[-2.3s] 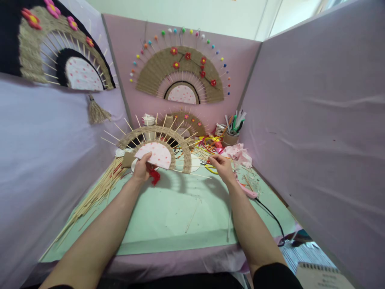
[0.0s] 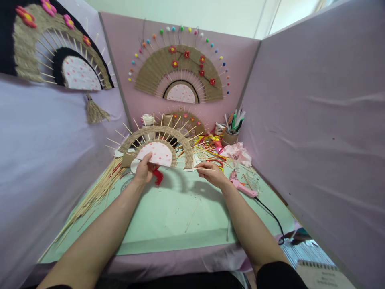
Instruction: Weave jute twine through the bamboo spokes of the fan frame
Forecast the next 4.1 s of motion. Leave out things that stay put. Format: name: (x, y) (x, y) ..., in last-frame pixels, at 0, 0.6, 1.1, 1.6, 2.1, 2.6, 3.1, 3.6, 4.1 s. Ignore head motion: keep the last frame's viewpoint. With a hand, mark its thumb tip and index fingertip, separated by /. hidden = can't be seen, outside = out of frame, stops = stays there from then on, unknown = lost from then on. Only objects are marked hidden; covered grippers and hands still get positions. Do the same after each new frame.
bamboo and jute fan frame with red tassel: (156, 145) (152, 143) (148, 142) (152, 143) (159, 147) (163, 157) (166, 157) (163, 160) (159, 160)
left hand: (153, 153)/(153, 151) (150, 151)/(149, 150) (147, 150)/(146, 147) (153, 151)/(150, 150) (158, 155)/(156, 154) (161, 160)/(161, 158) (158, 161)/(162, 171) (194, 168)/(199, 161) (190, 166)/(195, 163)

